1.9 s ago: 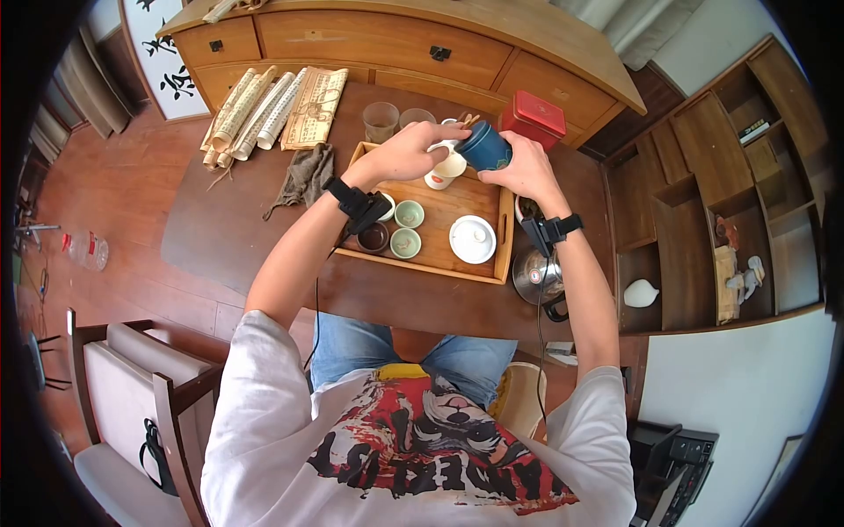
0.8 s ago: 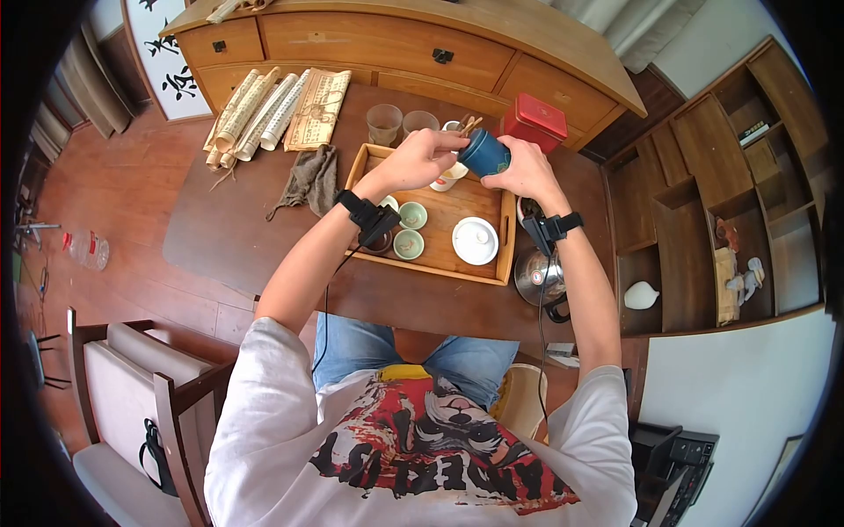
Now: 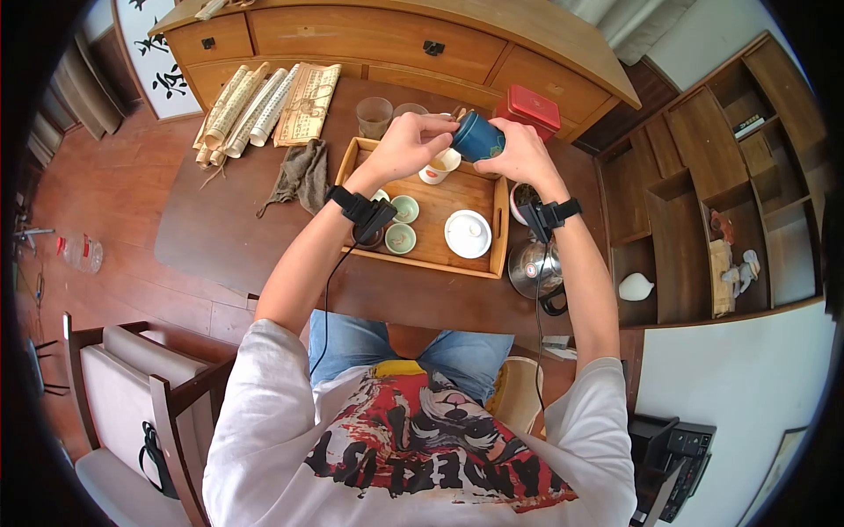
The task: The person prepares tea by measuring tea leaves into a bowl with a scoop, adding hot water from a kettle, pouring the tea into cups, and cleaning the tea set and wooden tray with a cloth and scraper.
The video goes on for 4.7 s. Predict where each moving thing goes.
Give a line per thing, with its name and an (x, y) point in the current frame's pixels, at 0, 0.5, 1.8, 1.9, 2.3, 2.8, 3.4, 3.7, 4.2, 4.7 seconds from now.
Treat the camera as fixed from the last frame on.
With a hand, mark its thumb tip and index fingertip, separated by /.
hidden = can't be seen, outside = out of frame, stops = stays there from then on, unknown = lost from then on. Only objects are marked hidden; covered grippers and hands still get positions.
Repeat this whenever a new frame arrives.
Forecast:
left hand: (448, 137)/(457, 125) (442, 133)/(452, 127) (433, 142)/(448, 123) (434, 140)/(448, 121) (439, 135)/(447, 116) (436, 139)/(444, 122) (436, 141)/(447, 120) (436, 141)/(445, 115) (440, 142)/(445, 113) (446, 149)/(449, 120)
right hand: (480, 167)/(487, 131) (476, 167)/(482, 131) (482, 159)/(479, 121) (481, 159)/(481, 120) (482, 154)/(483, 115) (482, 158)/(479, 115) (481, 157)/(482, 118) (479, 156)/(483, 113) (479, 153)/(484, 110) (480, 159)/(484, 117)

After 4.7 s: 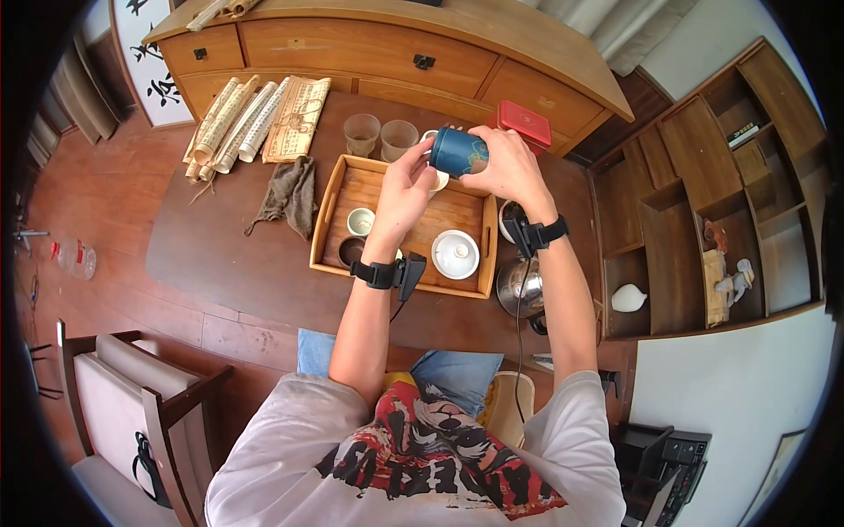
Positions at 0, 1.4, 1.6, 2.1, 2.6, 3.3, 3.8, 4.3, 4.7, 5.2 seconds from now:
blue tea canister: (459, 153) (486, 181) (491, 187) (488, 192) (483, 196) stops
left hand: (433, 170)/(436, 139) (471, 191)/(485, 170) (483, 207)/(497, 187) (483, 215)/(495, 198) (479, 217)/(489, 199) (462, 281)/(451, 219) (468, 276)/(454, 217) (389, 235)/(387, 206) (362, 228)/(356, 201) (369, 232)/(359, 201)
right hand: (467, 179)/(472, 136) (464, 199)/(492, 170) (466, 197)/(491, 179) (470, 199)/(484, 188) (467, 206)/(484, 192) (478, 255)/(485, 241) (490, 257)/(516, 233) (409, 214)/(450, 191) (408, 190)/(438, 171) (407, 190)/(434, 175)

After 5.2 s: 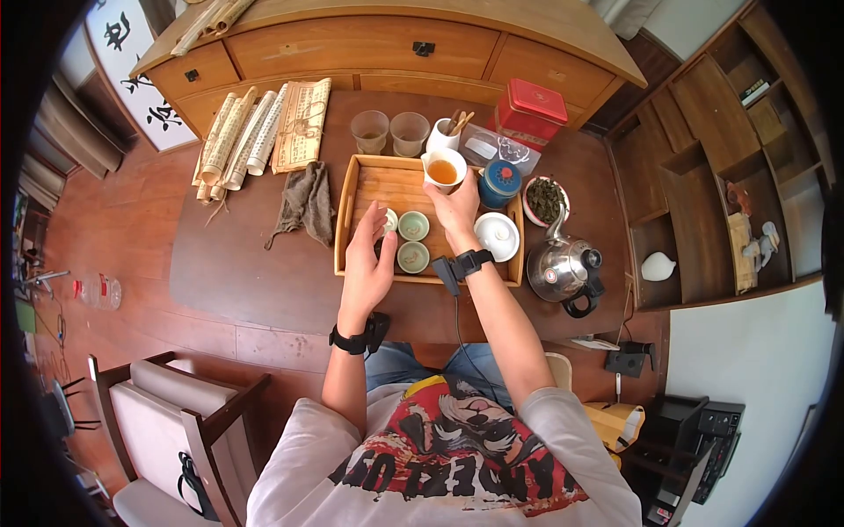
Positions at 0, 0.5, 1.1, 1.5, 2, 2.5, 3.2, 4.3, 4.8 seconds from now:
white tea pitcher: (444, 171) (441, 181) (433, 208) (420, 210) (414, 212) (415, 213) (441, 222) (440, 231) (438, 246)
left hand: (391, 234)/(376, 202) (377, 231)/(362, 202) (360, 229)/(360, 212) stops
right hand: (425, 183)/(451, 164) (426, 197)/(451, 170) (427, 231)/(442, 194) (418, 231)/(429, 190) (415, 232)/(424, 193) (419, 233)/(426, 193) (440, 242)/(450, 203) (441, 250)/(452, 208) (442, 267)/(450, 223)

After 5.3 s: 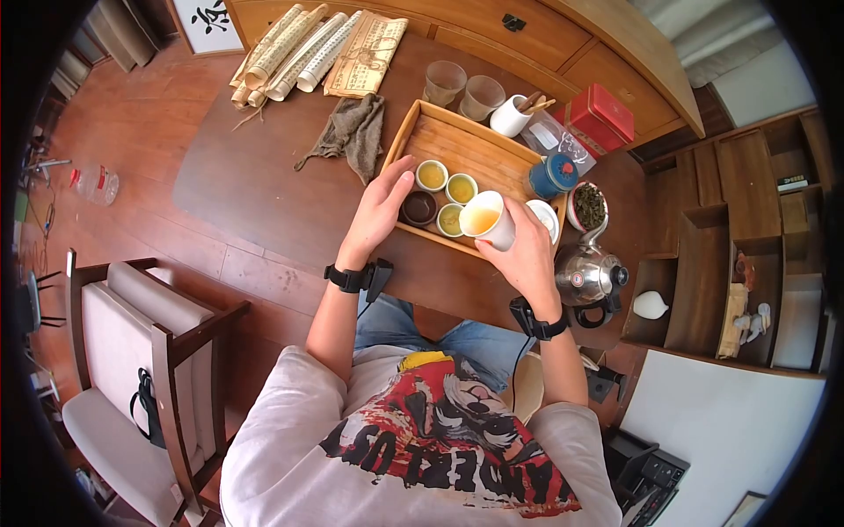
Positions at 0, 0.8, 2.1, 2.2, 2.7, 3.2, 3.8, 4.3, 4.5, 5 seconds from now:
white tea pitcher: (487, 219) (453, 207) (457, 206) (463, 203) (518, 175) (493, 76) (461, 56) (458, 57) (485, 76) (514, 154)
right hand: (482, 241)/(500, 197) (458, 229)/(465, 180) (461, 229)/(468, 180) (460, 227)/(474, 178) (498, 197)/(525, 160) (482, 96)/(503, 64) (476, 62)/(455, 35) (469, 73)/(458, 36) (485, 97)/(495, 53) (506, 174)/(525, 139)

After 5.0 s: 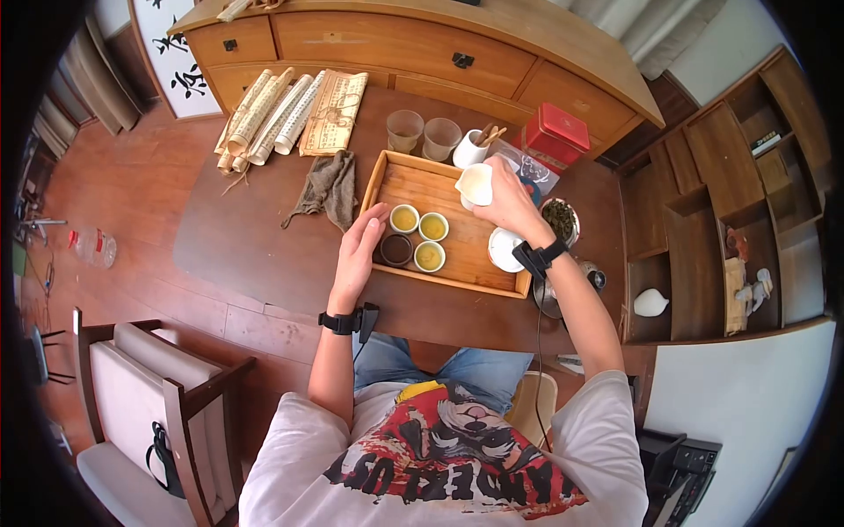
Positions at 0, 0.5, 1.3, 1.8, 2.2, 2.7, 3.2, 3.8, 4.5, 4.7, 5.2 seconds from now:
pale green teacup: (404, 219) (404, 219) (404, 219) (404, 219) (404, 219) (401, 201) (396, 181) stops
pale green teacup: (433, 227) (433, 227) (433, 227) (433, 227) (433, 227) (433, 227) (433, 227) (433, 227) (435, 225) (439, 215) (443, 199)
left hand: (373, 218)/(385, 206) (381, 220)/(385, 206) (389, 224)/(417, 188) (389, 233)/(426, 196) (390, 233)/(421, 189) (392, 217)/(408, 170) (389, 199)/(393, 158) (402, 218)/(415, 174) (424, 235)/(447, 204) (430, 227)/(445, 197) (431, 212)/(449, 172)
right hand: (472, 206)/(484, 170) (474, 201)/(488, 168) (442, 242)/(453, 204) (440, 241)/(450, 207) (416, 232)/(422, 209) (408, 216)/(413, 196) (409, 190)/(405, 177) (453, 230)/(451, 201) (449, 254)/(460, 224) (452, 244)/(462, 214) (453, 226)/(460, 203)

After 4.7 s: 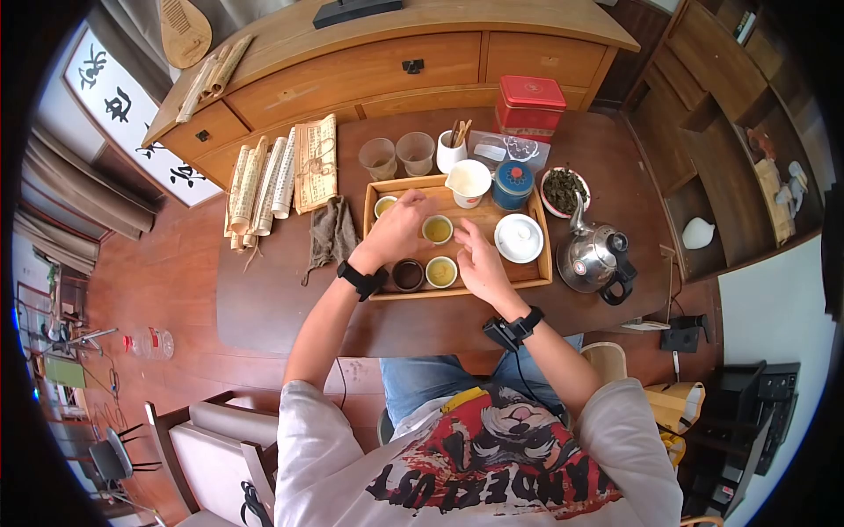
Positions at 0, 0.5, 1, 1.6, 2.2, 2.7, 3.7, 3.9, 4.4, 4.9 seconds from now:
pale green teacup: (437, 229) (438, 210) stops
dark brown teacup: (407, 274) (407, 274) (407, 274) (407, 275) (406, 273) (392, 270) (382, 267) stops
left hand: (432, 243)/(437, 209) (432, 227)/(435, 182) (435, 226)/(432, 175) (405, 298)/(380, 240) (405, 292)/(381, 241) (390, 289)/(368, 236) (433, 286)/(434, 234) (439, 283)/(437, 230) (438, 275)/(437, 222) (441, 275)/(433, 233)
right hand: (461, 252)/(462, 219) (457, 233)/(459, 207) (457, 234)/(463, 206) (426, 285)/(419, 237) (417, 288)/(414, 241) (403, 284)/(401, 238) (467, 282)/(467, 251) (473, 276)/(473, 244) (473, 269)/(473, 239) (473, 283)/(475, 251)

